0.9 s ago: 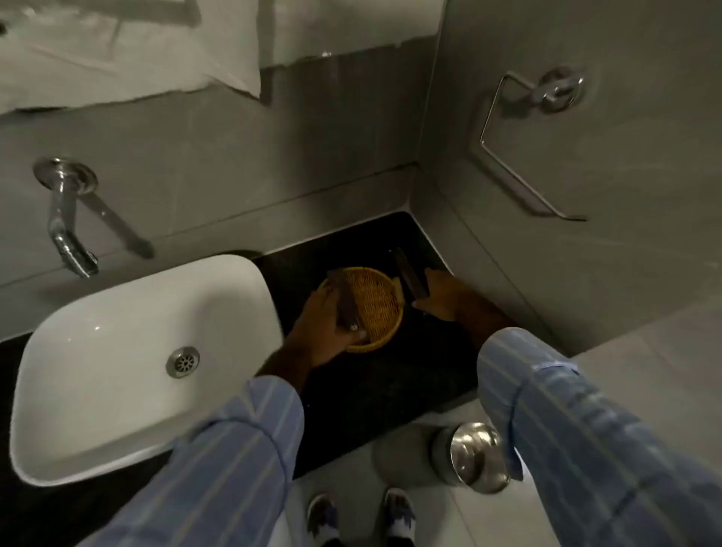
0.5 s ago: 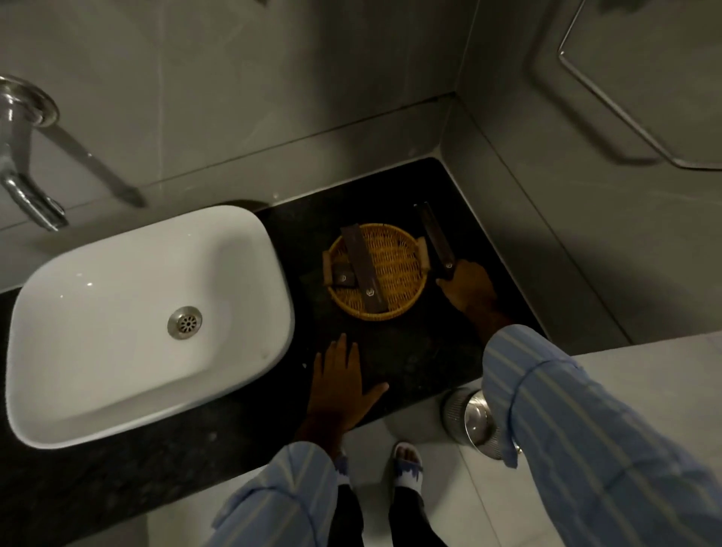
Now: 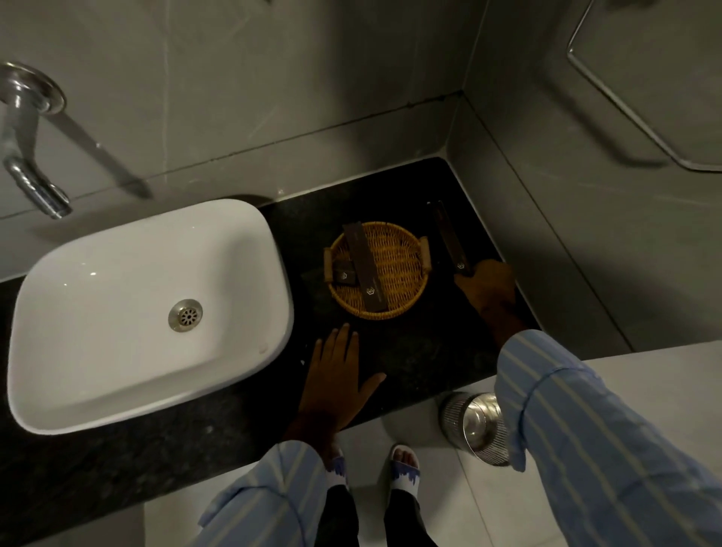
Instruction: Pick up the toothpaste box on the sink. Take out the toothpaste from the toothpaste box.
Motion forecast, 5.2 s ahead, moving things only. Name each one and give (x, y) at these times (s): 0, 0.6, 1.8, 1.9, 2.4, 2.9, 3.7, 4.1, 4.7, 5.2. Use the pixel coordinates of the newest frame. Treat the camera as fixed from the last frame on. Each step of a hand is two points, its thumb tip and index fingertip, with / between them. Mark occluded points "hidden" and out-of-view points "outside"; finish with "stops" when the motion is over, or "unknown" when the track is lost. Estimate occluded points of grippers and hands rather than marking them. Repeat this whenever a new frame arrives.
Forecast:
long dark brown toothpaste box: (452, 238) (467, 178) outside outside outside outside outside outside outside hidden
small red and blue toothpaste tube: hidden hidden hidden hidden hidden hidden outside outside outside (355, 44)
left hand: (383, 370)/(354, 331) (405, 218)/(359, 175) outside outside outside outside outside outside outside (351, 33)/(349, 37)
right hand: (460, 276)/(471, 284) (483, 237)/(500, 252) (631, 65)/(638, 15) (619, 65)/(625, 19) outside outside outside outside outside outside

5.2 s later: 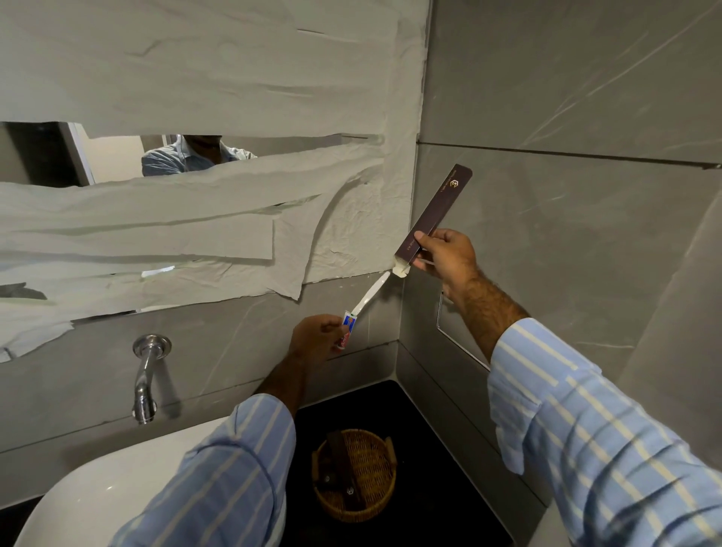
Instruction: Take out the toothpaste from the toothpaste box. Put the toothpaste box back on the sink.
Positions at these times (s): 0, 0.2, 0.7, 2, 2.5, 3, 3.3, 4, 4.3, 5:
long dark brown toothpaste box: (434, 214) (418, 248) (426, 387) outside outside outside outside outside hidden hidden
small red and blue toothpaste tube: (346, 330) (345, 332) (380, 412) outside outside outside (440, 485) (379, 434) (380, 425) (369, 439)
white toothbrush: (363, 302) (355, 303) (390, 386) outside outside (482, 544) (457, 494) (361, 412) (358, 426) (359, 443)
left hand: (346, 328)/(343, 327) (347, 330)/(347, 332) (377, 412)/(380, 407) outside outside outside (437, 484)/(438, 482) (361, 416)/(356, 413) (355, 415)/(347, 419) (361, 428)/(354, 416)
right hand: (417, 239)/(419, 241) (411, 269)/(411, 273) (423, 400)/(423, 403) outside outside outside/(481, 538) (456, 486)/(454, 475) (381, 440)/(382, 431) (374, 433)/(371, 408) (373, 431)/(373, 424)

